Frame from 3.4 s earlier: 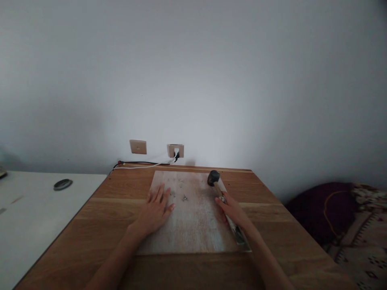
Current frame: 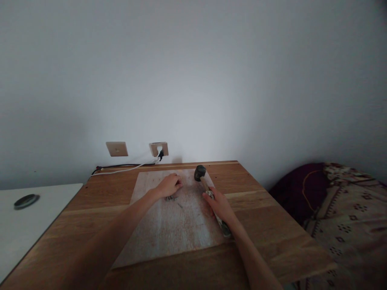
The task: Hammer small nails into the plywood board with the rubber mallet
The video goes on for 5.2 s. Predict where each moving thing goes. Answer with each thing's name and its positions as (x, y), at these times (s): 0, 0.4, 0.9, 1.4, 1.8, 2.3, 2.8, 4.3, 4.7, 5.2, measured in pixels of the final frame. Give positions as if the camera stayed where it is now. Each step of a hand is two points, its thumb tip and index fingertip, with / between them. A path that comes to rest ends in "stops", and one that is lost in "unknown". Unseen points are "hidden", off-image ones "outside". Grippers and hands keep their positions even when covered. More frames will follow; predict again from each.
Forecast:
small metal nail: hidden (188, 176) (197, 173) (197, 174) (197, 176) (198, 174) (197, 175) hidden hidden hidden
left hand: (180, 185)/(179, 186) (185, 178)/(188, 178) (195, 175)/(198, 175) (195, 176)/(197, 176) (195, 178)/(198, 178) (196, 176)/(197, 176) (196, 177)/(198, 170) (176, 188)/(181, 192) (187, 176)/(189, 176) (189, 176)/(190, 176)
right hand: (204, 194)/(203, 194) (208, 193)/(205, 193) (209, 192)/(207, 191) (210, 193)/(207, 189) (209, 192)/(207, 190) (210, 191)/(208, 192) (208, 186)/(208, 183) (202, 184)/(203, 188) stops

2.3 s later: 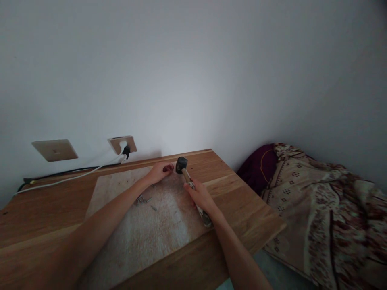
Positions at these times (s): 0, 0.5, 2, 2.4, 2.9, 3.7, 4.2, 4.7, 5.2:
rubber mallet with black head and taped wooden handle: (192, 187) (189, 183) (186, 185) (186, 186) (185, 186) (176, 188) stops
left hand: (171, 172)/(172, 171) (171, 172)/(173, 165) (149, 189)/(155, 192) (161, 173)/(163, 173) (164, 173)/(164, 173) (161, 174)/(164, 162) (151, 205)/(153, 202) (149, 176)/(155, 177) (152, 176)/(159, 173)
right hand: (186, 185)/(184, 186) (183, 181)/(183, 178) (177, 180)/(179, 183) (177, 181)/(178, 183) (177, 181)/(179, 183) (167, 184)/(167, 185) (166, 184)/(165, 182) (165, 185)/(166, 186) (167, 185)/(167, 187)

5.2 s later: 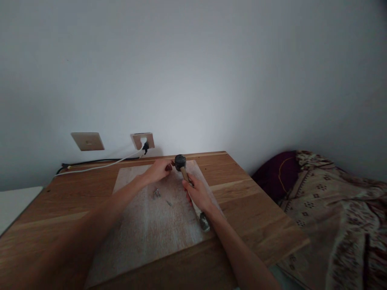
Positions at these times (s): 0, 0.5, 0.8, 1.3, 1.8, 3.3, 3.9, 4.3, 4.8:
rubber mallet with black head and taped wooden handle: (189, 186) (189, 187) (188, 185) (184, 187) (181, 187) (184, 191) stops
small metal nail: hidden hidden hidden hidden hidden hidden (165, 177) (167, 168) (165, 170)
left hand: (167, 172)/(174, 170) (169, 172)/(174, 167) (170, 172)/(172, 166) (170, 172)/(171, 166) (168, 172)/(171, 165) (158, 184)/(155, 183) (160, 183)/(163, 185) (164, 171)/(167, 171) (165, 174)/(165, 173)
right hand: (182, 182)/(182, 184) (182, 181)/(181, 183) (180, 180)/(180, 180) (176, 180)/(176, 181) (175, 182)/(173, 180) (176, 185)/(177, 187) stops

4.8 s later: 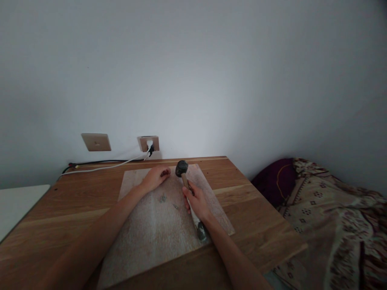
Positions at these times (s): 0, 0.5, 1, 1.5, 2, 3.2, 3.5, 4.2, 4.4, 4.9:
rubber mallet with black head and taped wooden handle: (189, 194) (181, 188) (181, 190) (191, 187) (192, 188) (189, 190) (182, 190) (173, 195) stops
left hand: (168, 176)/(169, 176) (167, 176)/(170, 169) (167, 176)/(170, 166) (171, 204)/(177, 200) (167, 196)/(171, 197) (161, 177)/(162, 176) (163, 176)/(163, 173) (163, 177)/(165, 165) stops
right hand: (182, 188)/(182, 190) (174, 182)/(174, 184) (174, 185)/(173, 185) (186, 179)/(186, 183) (186, 180)/(186, 183) (182, 183)/(183, 186) (175, 181)/(176, 183) (168, 187)/(166, 186) stops

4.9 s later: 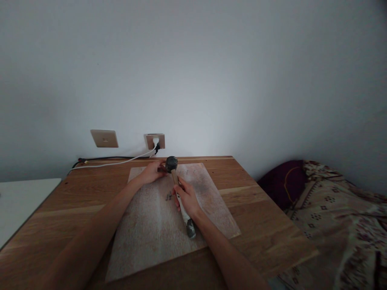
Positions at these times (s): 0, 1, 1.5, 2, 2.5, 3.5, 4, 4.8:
rubber mallet with black head and taped wooden handle: (178, 193) (181, 191) (186, 188) (186, 189) (185, 189) (183, 191) (180, 192) (173, 194)
small metal nail: hidden hidden hidden hidden (174, 175) (163, 169) (163, 171) hidden
left hand: (168, 175)/(170, 163) (166, 174)/(170, 164) (166, 198)/(169, 197) (168, 195)/(174, 195) (167, 182)/(171, 182) (162, 175)/(161, 174) (163, 176)/(163, 172) (162, 176)/(164, 167)
right hand: (173, 186)/(171, 184) (176, 184)/(174, 180) (182, 181)/(181, 180) (182, 180)/(180, 180) (182, 181)/(180, 178) (179, 183)/(178, 183) (175, 185)/(174, 184) (167, 189)/(164, 182)

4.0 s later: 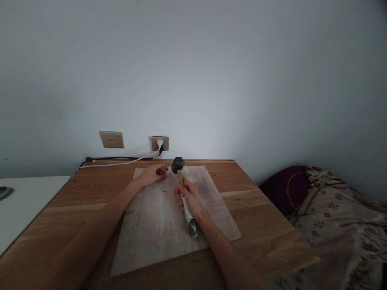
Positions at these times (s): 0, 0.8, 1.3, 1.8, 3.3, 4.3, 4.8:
rubber mallet with black head and taped wooden handle: (183, 193) (176, 194) (177, 194) (177, 194) (188, 189) (185, 191) (174, 189)
left hand: (167, 177)/(167, 173) (165, 177)/(168, 168) (165, 177)/(168, 169) (165, 177)/(168, 169) (173, 192)/(176, 194) (160, 175)/(159, 175) (160, 176)/(160, 176)
right hand: (178, 185)/(177, 184) (171, 189)/(168, 182) (171, 189)/(168, 183) (171, 188)/(168, 183) (184, 181)/(183, 180) (180, 183)/(178, 180) (169, 182)/(168, 181)

